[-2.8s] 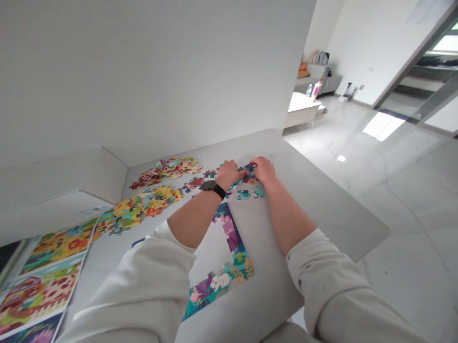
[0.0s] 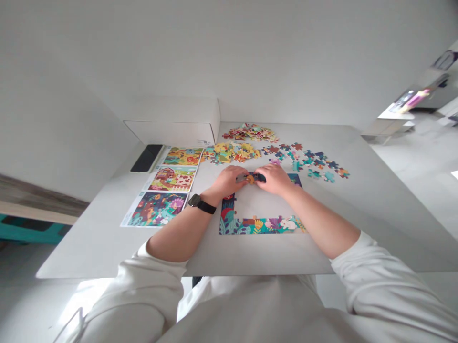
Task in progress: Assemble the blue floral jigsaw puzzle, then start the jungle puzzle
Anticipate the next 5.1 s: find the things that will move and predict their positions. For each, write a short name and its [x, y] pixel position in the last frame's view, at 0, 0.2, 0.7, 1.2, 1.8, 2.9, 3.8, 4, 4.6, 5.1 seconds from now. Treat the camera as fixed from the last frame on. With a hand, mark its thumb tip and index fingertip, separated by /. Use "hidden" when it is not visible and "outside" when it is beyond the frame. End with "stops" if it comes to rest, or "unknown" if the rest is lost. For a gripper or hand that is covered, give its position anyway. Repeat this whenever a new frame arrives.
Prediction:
left hand: [246, 181]/[249, 176] [247, 181]/[252, 179] [249, 182]/[253, 180] [252, 187]/[256, 183] [252, 187]/[255, 184] [246, 175]/[250, 174] [246, 175]/[249, 173] [246, 175]/[249, 173] [248, 171]/[250, 169] [246, 171]/[250, 170]
right hand: [256, 181]/[253, 176] [257, 182]/[254, 177] [257, 181]/[255, 179] [257, 183]/[257, 183] [257, 189]/[259, 187] [271, 167]/[265, 163] [318, 168]/[317, 161] [322, 171]/[319, 163] [324, 157]/[324, 153] [319, 163]/[318, 157]

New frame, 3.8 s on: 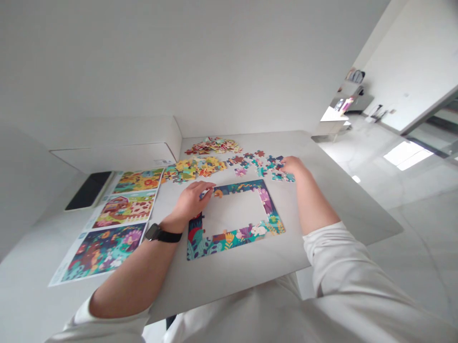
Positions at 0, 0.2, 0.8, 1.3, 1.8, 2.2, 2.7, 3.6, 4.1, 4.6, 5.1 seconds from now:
dark blue edge puzzle piece: hidden hidden hidden [281, 162] [271, 144] [224, 167] [216, 173] [211, 176] [205, 193] stops
left hand: [211, 190]/[215, 187] [212, 190]/[215, 187] [212, 186]/[215, 184] [211, 186]/[215, 185] [187, 159]/[189, 155] [212, 162]/[212, 159] [218, 176]/[212, 175] [200, 180]/[202, 172] [197, 195]/[196, 187] [201, 191]/[196, 191] [207, 193]/[199, 188]
right hand: [282, 171]/[280, 165] [285, 173]/[282, 166] [285, 160]/[284, 156] [281, 167]/[281, 161] [270, 141]/[272, 138] [229, 165]/[228, 158] [219, 167]/[219, 163] [219, 181]/[211, 177] [215, 196]/[208, 194] stops

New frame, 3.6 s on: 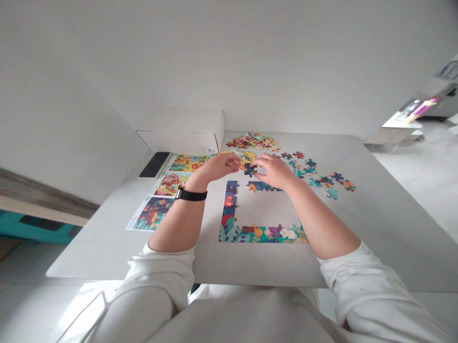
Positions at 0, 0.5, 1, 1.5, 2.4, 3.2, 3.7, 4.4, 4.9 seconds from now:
dark blue edge puzzle piece: [250, 170] [240, 184] [239, 186] [240, 187] [244, 185] stops
teal and white puzzle piece: [332, 192] [332, 192] [332, 192] [332, 192] [332, 192] [332, 192] [332, 192] [332, 191] [328, 172]
left hand: [239, 171]/[241, 164] [232, 185]/[231, 177] [236, 182]/[231, 181] [241, 184]/[233, 179] [242, 184]/[242, 173] [236, 208]/[239, 187] [231, 182]/[229, 187] [236, 187]/[225, 194] [251, 175]/[237, 189]
right hand: [255, 175]/[249, 170] [248, 189]/[242, 186] [246, 190]/[241, 187] [247, 190]/[242, 187] [289, 172]/[282, 167] [292, 197]/[288, 188] [320, 177]/[314, 173] [331, 196]/[331, 190] [322, 171]/[331, 167]

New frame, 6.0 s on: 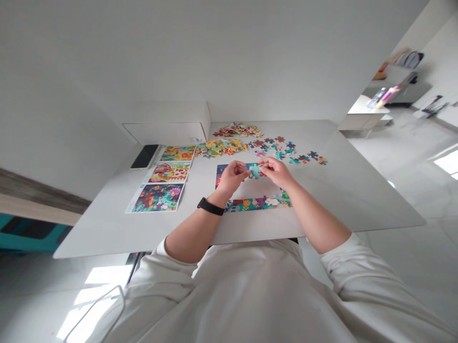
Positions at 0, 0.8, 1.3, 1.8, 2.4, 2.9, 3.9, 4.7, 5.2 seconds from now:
teal and white puzzle piece: [254, 171] [259, 178] [265, 189] stops
left hand: [253, 172]/[245, 168] [256, 179]/[253, 172] [259, 188]/[261, 183] [258, 192]/[262, 188] [261, 196]/[259, 188] stops
right hand: [257, 169]/[258, 165] [259, 175]/[260, 172] [264, 186]/[266, 183] [263, 190]/[264, 186] [265, 188]/[262, 187] [266, 193]/[263, 188] [268, 197]/[265, 190] [287, 154]/[281, 153] [273, 155]/[270, 152]

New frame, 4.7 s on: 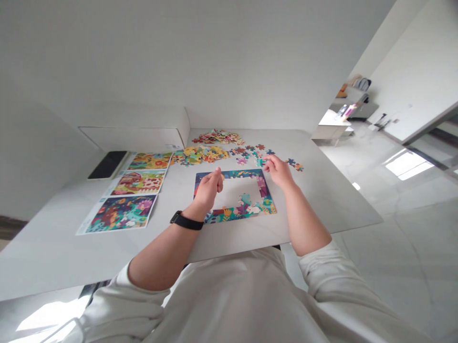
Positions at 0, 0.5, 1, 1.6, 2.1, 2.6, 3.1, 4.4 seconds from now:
pink flower puzzle piece: [241, 160] [241, 160] [242, 160] [243, 159] [241, 156] [236, 175] [233, 175] [254, 172]
right hand: [267, 163]/[262, 161] [254, 163]/[252, 160] [245, 165]/[242, 160] [245, 166]/[243, 160] [242, 156]/[248, 154] [238, 170]/[242, 172] [237, 172]/[239, 172] [255, 168]/[258, 168]

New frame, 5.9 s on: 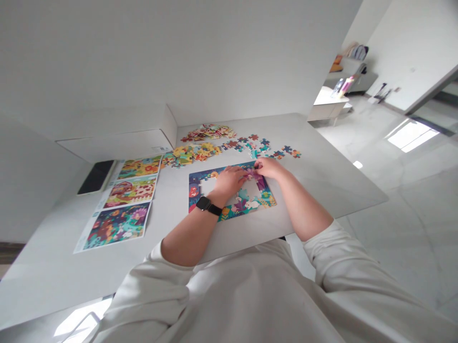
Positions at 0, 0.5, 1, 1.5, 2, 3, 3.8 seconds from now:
left hand: [245, 178]/[248, 175] [244, 179]/[248, 177] [245, 179]/[248, 176] [244, 178]/[248, 178] [247, 180]/[249, 179] [246, 185]/[251, 180] [203, 145]/[209, 163]
right hand: [255, 172]/[253, 169] [254, 172]/[253, 168] [254, 172]/[253, 168] [254, 172]/[253, 169] [252, 171]/[254, 167] [252, 173]/[254, 169] [252, 147]/[254, 143]

